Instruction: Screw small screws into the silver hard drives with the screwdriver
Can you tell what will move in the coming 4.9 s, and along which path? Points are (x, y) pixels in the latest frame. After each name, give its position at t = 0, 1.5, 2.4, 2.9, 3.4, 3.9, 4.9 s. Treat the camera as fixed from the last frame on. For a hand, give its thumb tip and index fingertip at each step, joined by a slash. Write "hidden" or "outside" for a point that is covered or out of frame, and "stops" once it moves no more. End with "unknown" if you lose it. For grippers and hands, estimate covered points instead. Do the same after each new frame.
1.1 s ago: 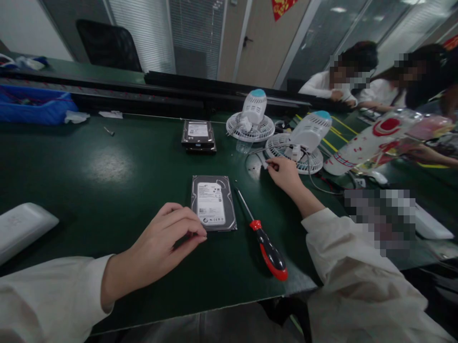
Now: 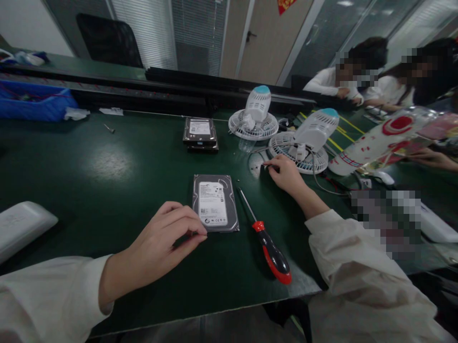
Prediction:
left hand: (201, 233)/(205, 234) (198, 223)/(198, 226) (198, 226)/(196, 229) (197, 226)/(195, 230) (198, 228)/(195, 231) (197, 227)/(195, 229) (187, 216)/(189, 219)

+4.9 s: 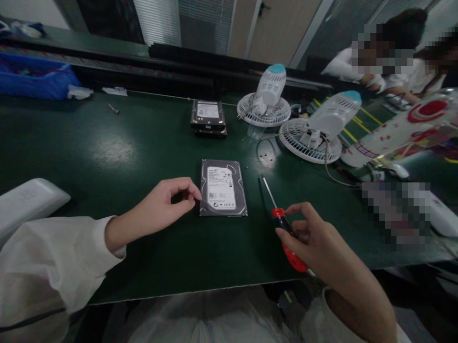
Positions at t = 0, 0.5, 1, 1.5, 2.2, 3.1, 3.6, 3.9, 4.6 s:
red and black screwdriver: (283, 227) hidden hidden hidden hidden hidden hidden hidden (224, 147)
left hand: (196, 200)/(198, 202) (206, 212)/(201, 209) (205, 214)/(205, 210) (205, 213)/(207, 210) (205, 211)/(206, 211) stops

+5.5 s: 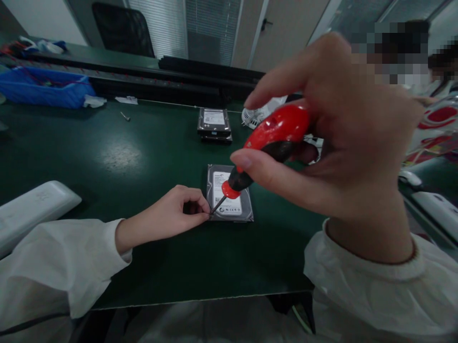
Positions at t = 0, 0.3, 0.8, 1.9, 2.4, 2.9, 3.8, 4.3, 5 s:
red and black screwdriver: (255, 152) (245, 148) (248, 148) (248, 153) (240, 152) (248, 153) (256, 159) (250, 155) (248, 156)
right hand: (237, 152)/(253, 113) (238, 156)/(243, 118) (239, 149)/(238, 121) (243, 151)/(234, 125) (246, 150)/(231, 122) (239, 152)/(238, 125) (243, 160)/(253, 137) (243, 152)/(245, 127) (243, 154)/(238, 129)

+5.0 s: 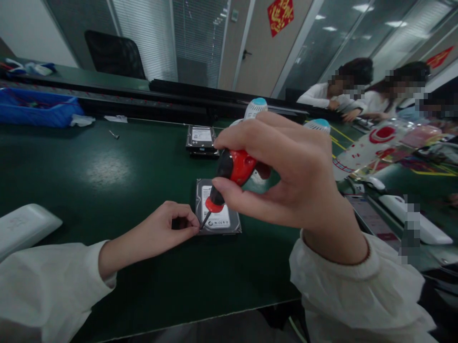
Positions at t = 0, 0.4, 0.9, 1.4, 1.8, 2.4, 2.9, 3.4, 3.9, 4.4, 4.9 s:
left hand: (200, 229)/(198, 235) (201, 229)/(197, 236) (201, 230)/(197, 233) (198, 233)/(194, 234) (198, 239)/(191, 235) (197, 238)/(190, 235) stops
right hand: (220, 175)/(216, 154) (219, 177)/(215, 153) (224, 178)/(226, 157) (226, 183)/(221, 164) (222, 186)/(212, 164) (222, 180)/(225, 163) (217, 187)/(215, 164) (214, 183)/(215, 165) (213, 181)/(217, 163) (220, 183)/(216, 163) (217, 186)/(212, 164)

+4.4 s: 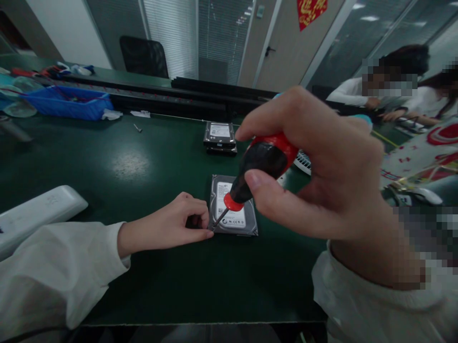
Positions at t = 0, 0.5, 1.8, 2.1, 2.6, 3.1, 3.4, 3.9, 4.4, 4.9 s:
right hand: (248, 173)/(244, 150) (245, 176)/(239, 150) (243, 174)/(244, 155) (242, 174)/(237, 148) (243, 172)/(245, 153) (245, 171)/(245, 150) (243, 170)/(245, 150) (248, 172)/(245, 148) (250, 172)/(244, 149) (256, 179)/(248, 158)

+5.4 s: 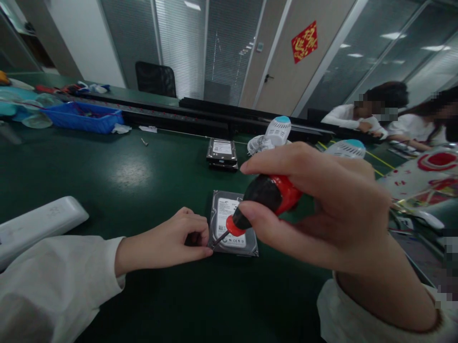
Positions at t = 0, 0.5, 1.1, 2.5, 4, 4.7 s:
right hand: (246, 206)/(250, 188) (250, 202)/(248, 187) (254, 201)/(249, 182) (251, 201)/(258, 180) (259, 206)/(260, 182) (262, 205)/(257, 184)

